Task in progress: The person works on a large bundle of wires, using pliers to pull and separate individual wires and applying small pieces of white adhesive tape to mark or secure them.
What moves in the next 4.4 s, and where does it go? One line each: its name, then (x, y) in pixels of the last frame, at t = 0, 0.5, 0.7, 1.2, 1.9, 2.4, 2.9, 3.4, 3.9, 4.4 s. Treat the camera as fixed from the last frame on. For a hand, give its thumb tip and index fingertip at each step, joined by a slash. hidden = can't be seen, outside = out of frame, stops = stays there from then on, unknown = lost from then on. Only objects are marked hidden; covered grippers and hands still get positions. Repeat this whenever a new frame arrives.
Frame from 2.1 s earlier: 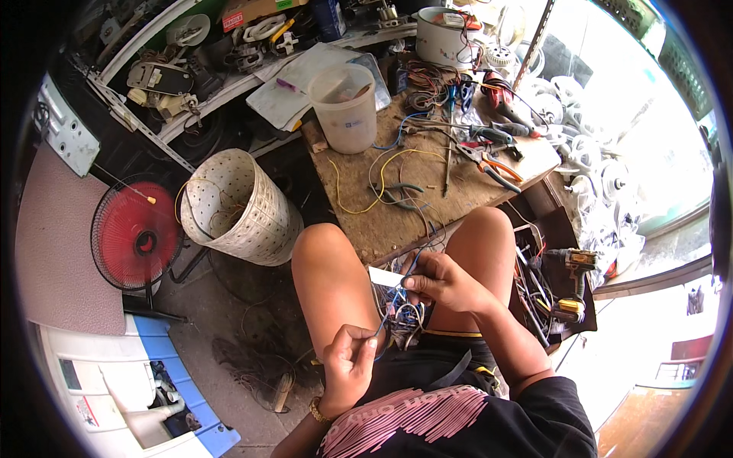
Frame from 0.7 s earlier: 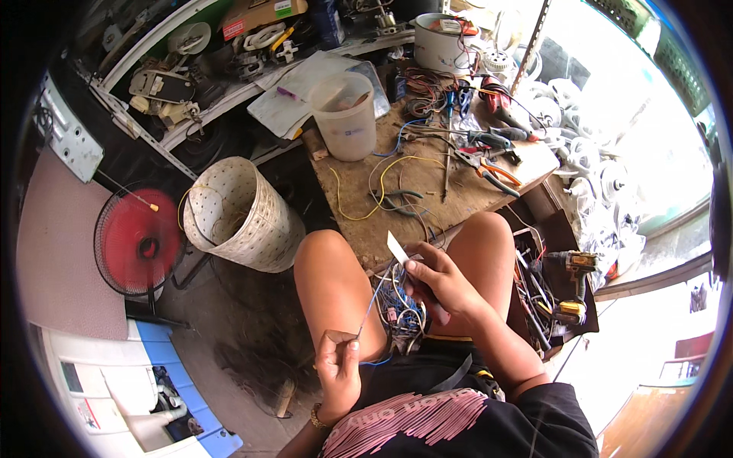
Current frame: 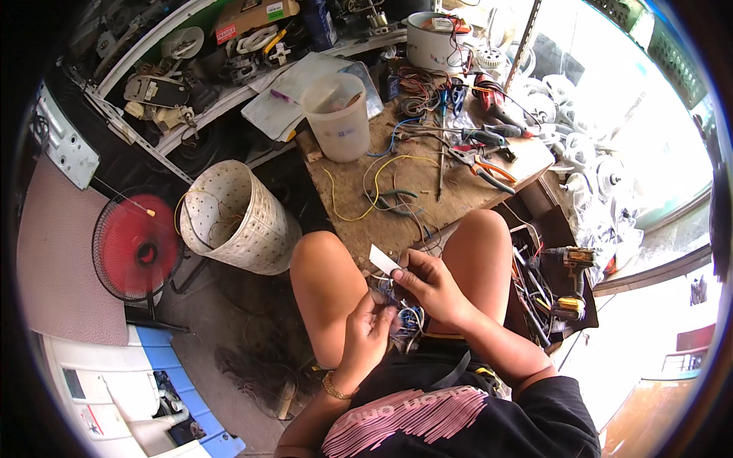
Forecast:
knife with reddish-brown handle: (400, 275) (406, 284) (391, 301) (391, 304) (390, 312) (391, 311) (391, 304) (423, 258) (438, 183) (403, 205)
blue wire with exposed copper: (389, 295) (378, 300) (385, 295) (385, 310) (383, 319) (385, 322) (385, 322) (386, 337) (379, 316) (375, 297)
left hand: (393, 307)/(393, 306) (377, 307)/(376, 313) (377, 310)/(375, 316) (377, 323)/(373, 331) (374, 324)/(376, 328) (379, 332)/(378, 340) (379, 336)/(376, 346) (376, 344)/(375, 353) (373, 321)/(371, 330) (384, 302)/(380, 303)
right hand: (395, 270)/(400, 279) (405, 278)/(398, 269) (391, 299)/(388, 290) (390, 303)/(395, 303) (389, 310)/(382, 299) (390, 309)/(390, 308) (389, 303)/(393, 303) (411, 263)/(409, 262) (429, 169)/(442, 148) (406, 262)/(402, 258)

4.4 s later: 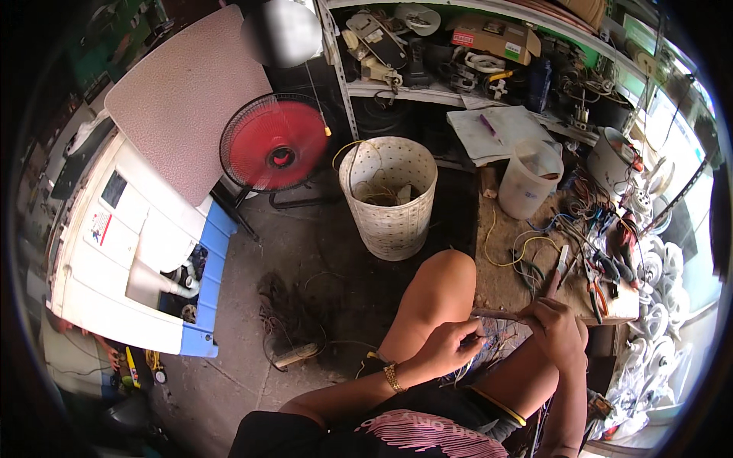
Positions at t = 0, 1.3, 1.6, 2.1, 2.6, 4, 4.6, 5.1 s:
knife with reddish-brown handle: (555, 279) (557, 266) (528, 309) (528, 312) (517, 313) (560, 271) stops
blue wire with exposed copper: (481, 332) (501, 303) (508, 317) (507, 319) (498, 319) (512, 297) (506, 308) (503, 309)
left hand: (484, 340)/(481, 339) (495, 309)/(500, 304) (503, 313)/(508, 306) (503, 317)/(507, 315) (495, 322)/(498, 315) (509, 300)/(511, 297) (501, 305)/(502, 304) (494, 289)/(499, 292)
right hand: (529, 321)/(530, 316) (545, 285)/(550, 273) (514, 321)/(529, 297) (511, 327)/(525, 302) (505, 320)/(509, 306) (517, 304)/(524, 296) (513, 308)/(513, 310) (515, 309)/(512, 311)

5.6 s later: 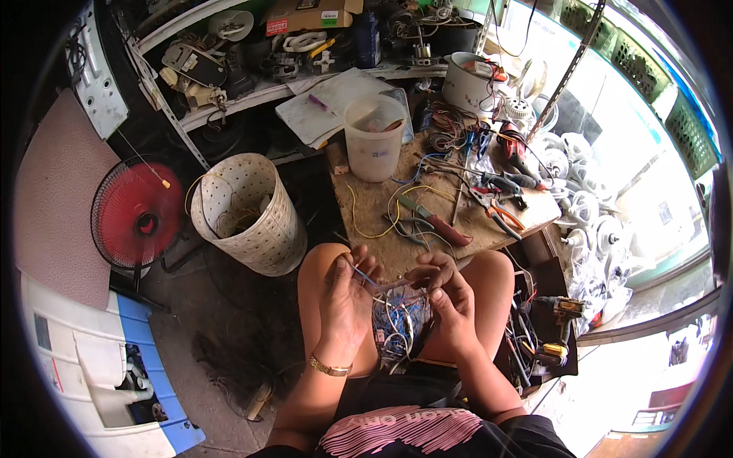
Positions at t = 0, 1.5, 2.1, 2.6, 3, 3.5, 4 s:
blue wire with exposed copper: (376, 282) (386, 281) (380, 277) (371, 273) (379, 264) (448, 320) (434, 285)
left hand: (341, 260)/(350, 260) (341, 268)/(351, 269) (336, 263)/(342, 265) (338, 261)/(343, 259) (373, 264)/(384, 265) (266, 229)/(272, 241) (424, 314)/(427, 287)
right hand: (436, 290)/(431, 285) (430, 277)/(431, 272) (412, 282)/(419, 276) (391, 295)/(389, 275) (395, 282)/(394, 274) (454, 320)/(453, 319) (453, 294)/(449, 304)

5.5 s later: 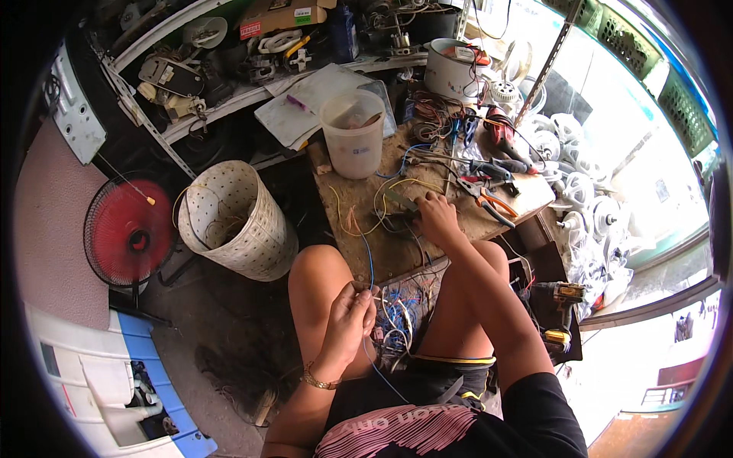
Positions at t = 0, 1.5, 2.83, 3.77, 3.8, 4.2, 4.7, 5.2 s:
knife with reddish-brown handle: (415, 208) (436, 282) (393, 313) (423, 291) (424, 291) (402, 311) (402, 312) (410, 305)
blue wire with exposed copper: (371, 281) (371, 278) (396, 293) (395, 310) (396, 310) (397, 300) (394, 308) (395, 312)
left hand: (367, 290)/(377, 295) (359, 298)/(356, 302) (373, 324)/(369, 326) (374, 341)/(369, 345) (372, 342)/(367, 345) (367, 333)/(364, 336) (372, 342)/(366, 344) (374, 351)/(367, 354)
right hand: (418, 220)/(421, 203) (437, 269)/(431, 273) (389, 306)/(388, 310) (414, 289)/(413, 294) (417, 286)/(415, 290) (398, 305)/(402, 308) (400, 307)/(404, 311) (406, 299)/(406, 304)

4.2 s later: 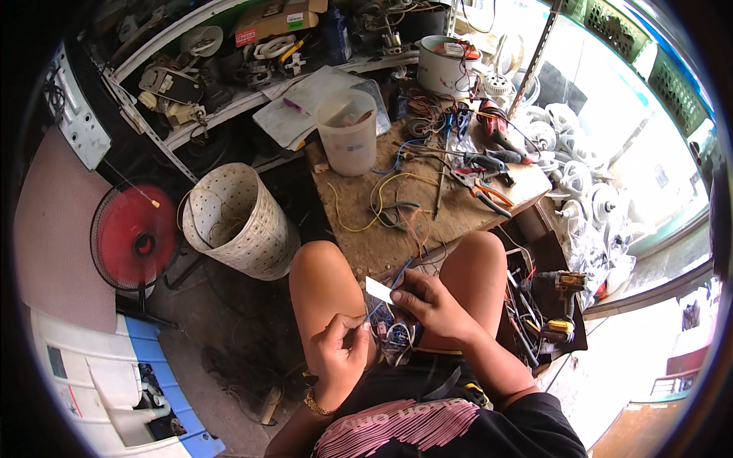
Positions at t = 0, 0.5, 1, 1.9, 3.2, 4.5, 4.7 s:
knife with reddish-brown handle: (397, 300) (397, 301) (405, 293) (401, 281) (402, 247) (396, 287) (394, 289)
blue wire with exposed copper: (391, 289) (388, 296) (389, 301) (333, 291) (369, 271) (379, 277) (381, 278)
left hand: (362, 322)/(360, 324) (367, 330)/(362, 332) (370, 339)/(363, 342) (327, 302)/(325, 309) (365, 278)/(371, 278) (378, 295)/(378, 290) (380, 297)/(379, 296)
right hand: (392, 293)/(397, 297) (394, 295)/(398, 300) (399, 287)/(400, 293) (399, 280)/(382, 261) (372, 261)/(368, 248) (388, 287)/(393, 279) (387, 289)/(390, 279)

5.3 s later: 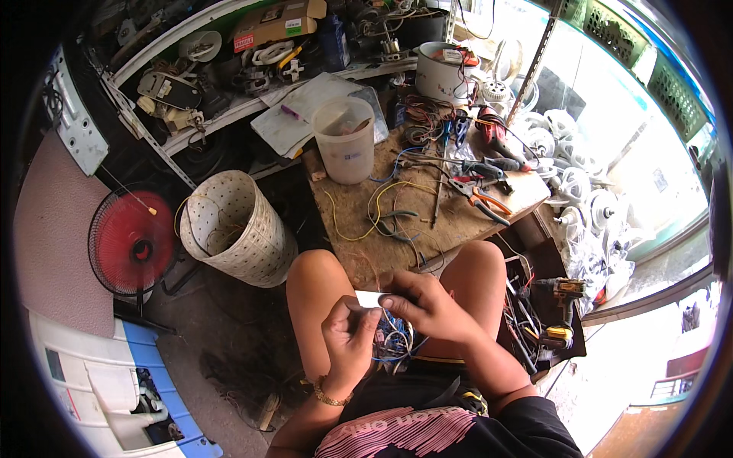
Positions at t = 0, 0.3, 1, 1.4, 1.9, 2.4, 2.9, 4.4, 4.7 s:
knife with reddish-brown handle: (391, 301) (413, 207) (418, 215) stops
blue wire with exposed copper: (377, 291) (356, 277) (358, 276) (374, 289) (372, 333) (378, 363) (403, 326) (386, 288) (388, 280)
flat curved brown piece: hidden hidden hidden hidden hidden hidden hidden (291, 288) (368, 236)
left hand: (376, 306)/(369, 312) (353, 288)/(354, 290) (354, 284)/(353, 283) (366, 283)/(369, 284) (357, 334)/(362, 329) (376, 368)/(369, 370) (247, 364)/(246, 352) (290, 295)/(290, 286) (361, 235)/(362, 226)
right hand: (382, 303)/(376, 285) (405, 216)/(400, 202) (377, 276)/(366, 265) (394, 294)/(384, 286) (385, 338)/(384, 333) (386, 355)/(382, 353) (415, 321)/(409, 321) (396, 283)/(394, 285) (395, 279)/(393, 284)

